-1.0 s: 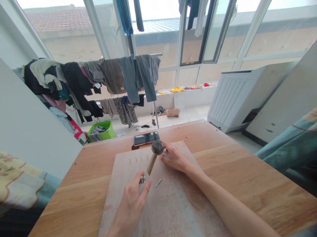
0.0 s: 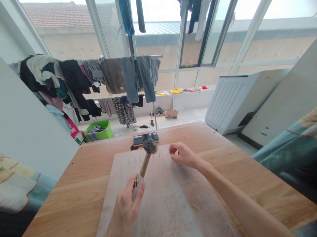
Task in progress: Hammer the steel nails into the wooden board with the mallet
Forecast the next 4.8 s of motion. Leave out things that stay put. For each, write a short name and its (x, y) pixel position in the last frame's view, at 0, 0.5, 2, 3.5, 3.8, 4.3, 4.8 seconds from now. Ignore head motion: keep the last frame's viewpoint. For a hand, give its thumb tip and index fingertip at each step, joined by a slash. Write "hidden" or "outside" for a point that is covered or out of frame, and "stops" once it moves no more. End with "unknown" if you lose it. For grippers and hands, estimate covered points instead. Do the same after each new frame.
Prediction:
rubber mallet with white-wrapped wooden handle: (144, 168) (144, 167) (157, 165) (130, 172) (136, 171) (158, 163) (164, 164)
left hand: (144, 183)/(140, 177) (144, 183)/(142, 179) (156, 176)/(154, 171) (129, 186)/(126, 182) (136, 184)/(134, 181) (158, 174)/(157, 172) (164, 174)/(164, 172)
right hand: (174, 155)/(171, 156) (169, 151)/(166, 153) (169, 154)/(166, 149) (174, 148)/(173, 148) (175, 153)/(172, 152) (176, 153)/(172, 148) (177, 155)/(173, 145)

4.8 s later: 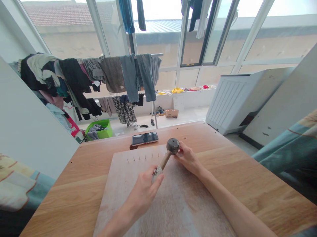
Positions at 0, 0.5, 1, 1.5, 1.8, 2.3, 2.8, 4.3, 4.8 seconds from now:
rubber mallet with white-wrapped wooden handle: (163, 164) (165, 189) (234, 175) (234, 175) (234, 175) (234, 175) (167, 195) (181, 194) (181, 194)
pale wooden board: (157, 188) (157, 188) (157, 188) (217, 178) (220, 176) (166, 187) (154, 191) stops
left hand: (162, 174)/(163, 173) (155, 209)/(157, 197) unknown
right hand: (176, 155)/(172, 145) (186, 153)/(181, 143) (203, 190)/(197, 179) (257, 162)/(251, 159) (265, 163)/(260, 161) (220, 190)/(213, 177) (153, 229)/(148, 220) unknown

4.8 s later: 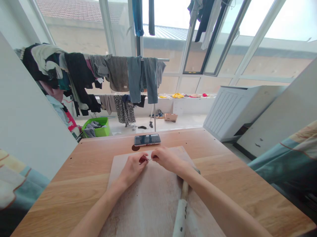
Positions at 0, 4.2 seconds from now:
left hand: (147, 160)/(150, 157) (118, 219)/(121, 208)
right hand: (155, 158)/(153, 163) (219, 198)/(215, 192)

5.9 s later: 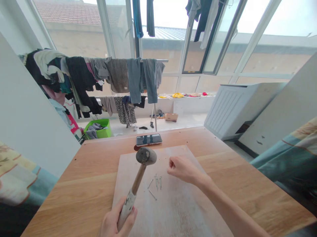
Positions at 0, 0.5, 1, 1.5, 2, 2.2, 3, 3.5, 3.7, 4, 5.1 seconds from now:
rubber mallet with white-wrapped wooden handle: hidden hidden hidden (168, 163) (169, 166) (168, 165) (143, 171) (143, 171) (143, 171) (143, 171) (157, 164)
steel nail: hidden hidden hidden hidden hidden hidden (157, 183) (172, 152) (170, 153) (172, 155) (171, 157)
steel nail: (169, 167) (179, 152) (180, 155) (180, 156) (180, 158) (180, 157) (179, 155) hidden hidden hidden hidden
right hand: (172, 167)/(173, 170) (179, 151)/(178, 148) (180, 155)/(179, 152) (181, 155)/(180, 150) (183, 157)/(180, 147) (182, 156)/(179, 146) (162, 181)/(159, 182) (173, 152)/(170, 150) (171, 152)/(169, 153) (173, 153)/(170, 151) (173, 156)/(171, 157)

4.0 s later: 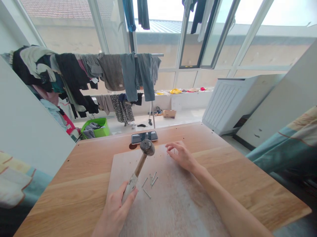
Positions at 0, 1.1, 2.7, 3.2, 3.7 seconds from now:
rubber mallet with white-wrapped wooden handle: (138, 170) (152, 163) (134, 165) stops
left hand: (137, 187)/(138, 189) (151, 179)/(149, 187) (135, 183)/(134, 183) (135, 183)/(134, 182) (139, 184)/(136, 185)
right hand: (168, 150)/(165, 149) (169, 153)/(167, 155) (162, 152)/(159, 154) (163, 154)/(157, 153) (163, 156)/(156, 146)

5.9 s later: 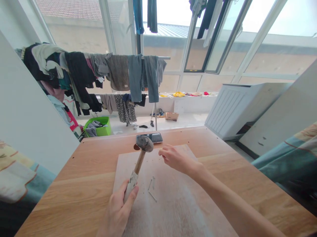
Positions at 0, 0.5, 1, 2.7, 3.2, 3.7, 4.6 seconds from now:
rubber mallet with white-wrapped wooden handle: (137, 168) (137, 168) hidden hidden (131, 170) stops
steel nail: hidden hidden hidden (148, 188) (156, 163) (150, 158) (150, 157)
right hand: (166, 156)/(160, 158) (161, 157)/(154, 153) (160, 158)/(154, 146) (151, 188)/(152, 191) (158, 166)/(154, 168) (155, 159)/(154, 165) (153, 157)/(148, 158)

